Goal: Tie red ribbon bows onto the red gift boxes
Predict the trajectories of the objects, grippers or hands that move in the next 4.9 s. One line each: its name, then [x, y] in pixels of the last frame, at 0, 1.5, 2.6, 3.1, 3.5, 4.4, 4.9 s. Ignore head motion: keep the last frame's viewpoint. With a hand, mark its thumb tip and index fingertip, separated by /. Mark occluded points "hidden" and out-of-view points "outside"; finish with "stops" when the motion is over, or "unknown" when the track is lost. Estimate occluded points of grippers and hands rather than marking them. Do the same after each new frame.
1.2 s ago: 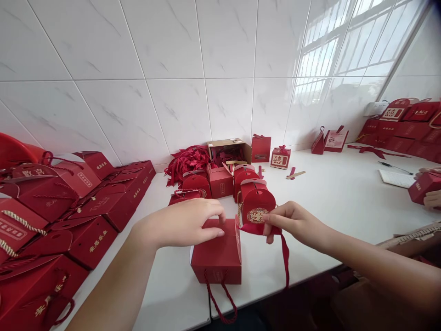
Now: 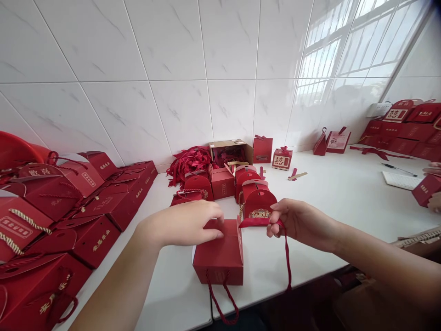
red gift box with double-happiness panel: [219, 255] [230, 255] [237, 262] [257, 276] [261, 281] stops
red satin ribbon: [280, 225] [261, 225] [266, 232] [254, 246] [251, 245] [253, 249] [239, 244]
left hand: [219, 232]/[220, 234] [240, 209]/[242, 223] [226, 232]/[214, 220] [234, 241]/[235, 232] [238, 245]/[237, 250] [243, 247]/[235, 244] [193, 238]/[190, 248]
right hand: [272, 207]/[274, 222] [268, 245]/[265, 243] [266, 230]/[272, 248] [251, 242]/[262, 257] [250, 246]/[263, 258] [258, 250]/[268, 256] [256, 240]/[266, 251]

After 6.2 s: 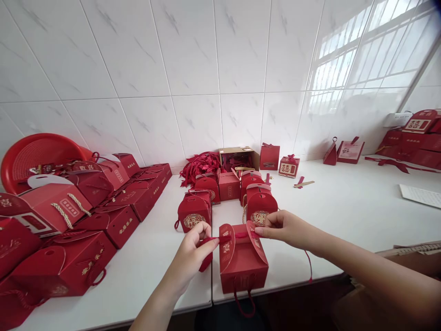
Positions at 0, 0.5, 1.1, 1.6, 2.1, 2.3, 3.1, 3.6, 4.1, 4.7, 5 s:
red gift box with double-happiness panel: [242, 259] [241, 260] [238, 269] [239, 275] [239, 275] [239, 275] [239, 275] [239, 275] [239, 275] [239, 275] [238, 265]
red satin ribbon: [240, 235] [238, 235] [236, 232] [234, 242] [234, 246] [234, 244] [232, 244] [230, 172] [226, 199] [231, 202] [236, 239]
left hand: [217, 237]/[206, 242] [210, 247]/[206, 250] [204, 247]/[209, 246] [185, 195]/[196, 200] [190, 180]/[195, 178] [193, 171]/[196, 166] [208, 169]/[212, 165] [237, 184]/[226, 158] [221, 192]/[231, 177] [194, 196]/[201, 179] [161, 248]/[176, 245]
right hand: [255, 228]/[278, 233] [260, 228]/[275, 229] [266, 238]/[257, 224] [269, 194]/[261, 198] [256, 185]/[249, 188] [257, 177]/[249, 175] [260, 163]/[250, 165] [240, 185]/[239, 196] [250, 197]/[224, 200] [270, 184]/[261, 194] [304, 233]/[311, 240]

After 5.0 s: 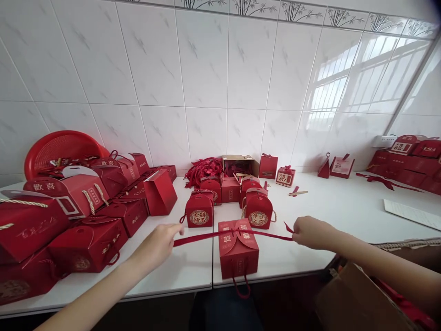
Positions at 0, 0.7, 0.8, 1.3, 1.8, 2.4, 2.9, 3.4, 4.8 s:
red gift box with double-happiness panel: [238, 248] [238, 250] [238, 251] [236, 253] [247, 254] [251, 263] [245, 257] [240, 258] [309, 210]
red satin ribbon: [236, 232] [233, 235] [233, 235] [233, 237] [242, 230] [249, 232] [241, 238] [237, 239] [312, 193]
left hand: [173, 233]/[185, 233] [228, 232]/[223, 226] [228, 232]/[222, 226] [212, 226]/[208, 229] [238, 232]/[244, 244] [244, 239]/[256, 233] [229, 230]/[230, 235] [227, 232]/[219, 237] [214, 207]/[203, 199]
right hand: [293, 231]/[299, 237] [241, 244]/[235, 227] [242, 245]/[236, 224] [259, 228]/[273, 236] [253, 221]/[260, 233] [257, 242]/[256, 243] [265, 244]/[271, 238] [265, 245]/[273, 244] [269, 272]/[254, 250]

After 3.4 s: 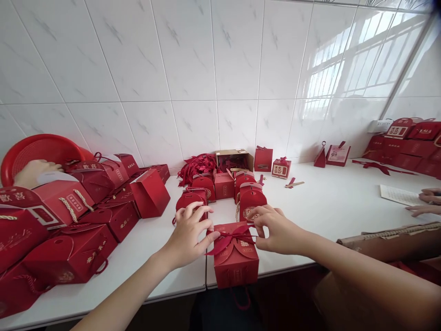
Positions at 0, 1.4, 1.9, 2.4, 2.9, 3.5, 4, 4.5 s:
red gift box with double-happiness panel: [235, 256] [304, 202] [304, 202] [304, 202] [304, 202] hidden hidden hidden
red satin ribbon: [232, 236] [307, 184] [307, 184] [307, 184] hidden hidden hidden hidden
red gift box with round gold emblem: [191, 201] [196, 208] [228, 242] stops
red satin ribbon: hidden hidden hidden hidden hidden [176, 224] [158, 238] [224, 247]
loose strands of red ribbon: hidden hidden hidden hidden hidden [183, 210] [170, 220] [165, 228]
left hand: [218, 232]/[209, 237] [206, 205]/[194, 197] [217, 264]/[227, 239] [192, 174]/[189, 172] [193, 190]/[191, 188] [165, 236]/[172, 235] [169, 213]/[172, 209] [213, 244]/[211, 239]
right hand: [258, 242]/[265, 242] [263, 270]/[247, 248] [271, 246]/[266, 237] [274, 251]/[266, 255] [275, 253]/[268, 255] [274, 254]/[271, 254] [246, 220]/[248, 233] [243, 252]/[251, 281]

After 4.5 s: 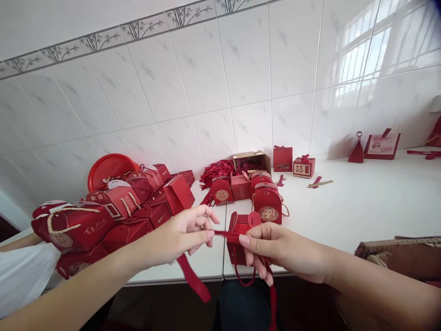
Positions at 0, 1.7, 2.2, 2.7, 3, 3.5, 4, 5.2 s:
red gift box with round gold emblem: [243, 237] [243, 237] [243, 237] [243, 237] [248, 238] [249, 241] [248, 240] [254, 247]
red satin ribbon: [226, 235] [267, 219] [279, 222] [271, 253] [281, 257] [287, 260] [280, 255] [261, 245]
right hand: [239, 239]/[248, 265] [274, 202]/[261, 193] [279, 189]/[268, 183] [266, 206]/[268, 199] [266, 220]/[265, 214] [264, 224]/[263, 215] [260, 219]/[257, 205] [257, 223]/[263, 229]

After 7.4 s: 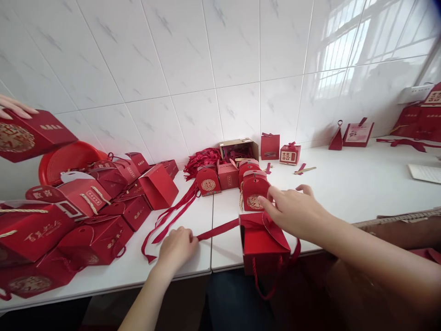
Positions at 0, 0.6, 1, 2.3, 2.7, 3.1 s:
red gift box with round gold emblem: [264, 242] [236, 238] [235, 238] [238, 238] stops
red satin ribbon: [224, 227] [238, 219] [240, 223] [236, 224] [237, 221] [238, 220]
left hand: [196, 239]/[192, 247] [228, 218]/[221, 220] [217, 225]/[215, 239] unknown
right hand: [263, 200]/[271, 210] [246, 217]/[249, 211] [251, 236]/[260, 229] [253, 224]/[262, 217] [257, 215]/[271, 218] [265, 211]/[270, 228]

